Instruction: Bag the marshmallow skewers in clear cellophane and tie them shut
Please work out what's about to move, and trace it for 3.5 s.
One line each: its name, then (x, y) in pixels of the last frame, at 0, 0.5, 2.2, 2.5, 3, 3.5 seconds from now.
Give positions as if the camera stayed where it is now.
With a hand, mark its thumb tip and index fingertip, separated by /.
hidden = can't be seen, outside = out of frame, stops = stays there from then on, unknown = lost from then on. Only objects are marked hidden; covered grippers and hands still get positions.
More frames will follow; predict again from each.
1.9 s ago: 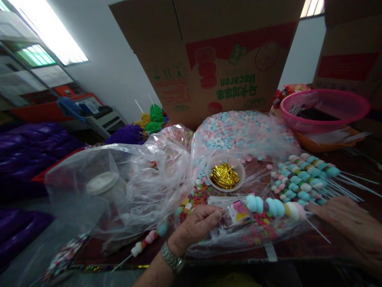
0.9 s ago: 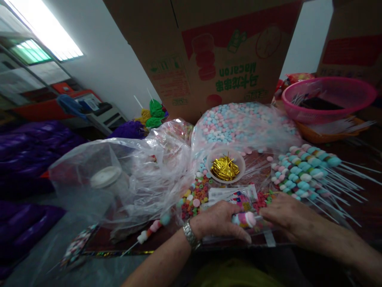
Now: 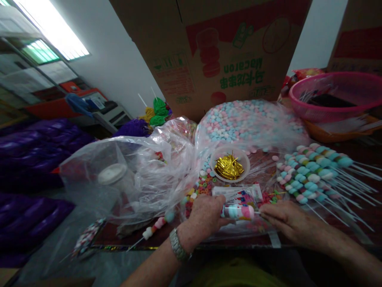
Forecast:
pastel marshmallow skewer: (233, 212) (239, 213) hidden (210, 205) (207, 224) (212, 228)
printed clear cellophane bag: (232, 212) (241, 212) hidden (210, 204) (207, 221) (213, 225)
left hand: (231, 221)/(222, 208) (256, 233)/(248, 223) (224, 232)/(226, 231) (210, 208)/(213, 217) (212, 204)/(214, 210) (216, 206)/(215, 213)
right hand: (262, 216)/(268, 228) (255, 215)/(255, 222) (234, 230)/(243, 244) (225, 174)/(231, 181) (235, 168)/(233, 168) (215, 201)/(206, 197)

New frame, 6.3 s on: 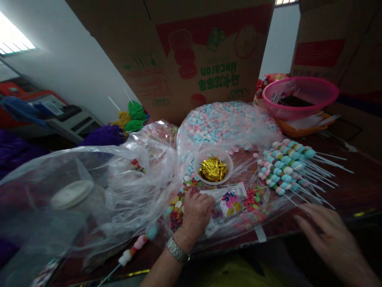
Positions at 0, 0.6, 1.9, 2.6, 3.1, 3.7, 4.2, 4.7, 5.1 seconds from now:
printed clear cellophane bag: (226, 206) (223, 206) (223, 202) (229, 196) (231, 196) (209, 194) (208, 205) (216, 214) (217, 217)
pastel marshmallow skewer: hidden hidden hidden hidden hidden (259, 164) (235, 195) (226, 211) (225, 215)
left hand: (212, 202)/(213, 206) (208, 205)/(210, 207) (222, 204)/(221, 208) (226, 202)/(222, 206) (222, 202)/(222, 208) (201, 205)/(206, 200) (201, 209)/(205, 208) (227, 234)/(216, 221) (232, 235)/(222, 221)

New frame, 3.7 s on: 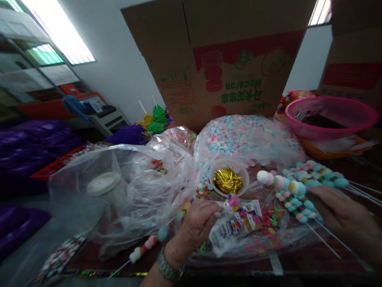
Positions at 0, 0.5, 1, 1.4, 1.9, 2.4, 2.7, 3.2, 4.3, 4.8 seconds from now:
printed clear cellophane bag: (227, 206) (224, 217) (231, 229) (233, 232) (212, 215) (205, 214) (204, 212) (201, 221) (209, 219) (219, 214)
pastel marshmallow skewer: (282, 183) (254, 212) (242, 228) (241, 231) (227, 222) (220, 223) (218, 225) (214, 230) (213, 219) (217, 211)
left hand: (218, 216)/(223, 212) (217, 220)/(220, 220) (243, 254)/(230, 236) (248, 256)/(237, 238) (203, 202)/(202, 194) (196, 191)/(204, 197) (195, 194)/(210, 197) (201, 198)/(206, 187) (210, 196)/(211, 207) (232, 213)/(248, 231)
right hand: (311, 200)/(302, 194) (297, 216)/(278, 215) (278, 220)/(265, 226) (269, 229)/(260, 232) (249, 237)/(252, 251) (248, 241)/(236, 232) (238, 246)/(237, 253) (233, 251)/(236, 265) (233, 239)/(229, 242) (236, 234)/(229, 237)

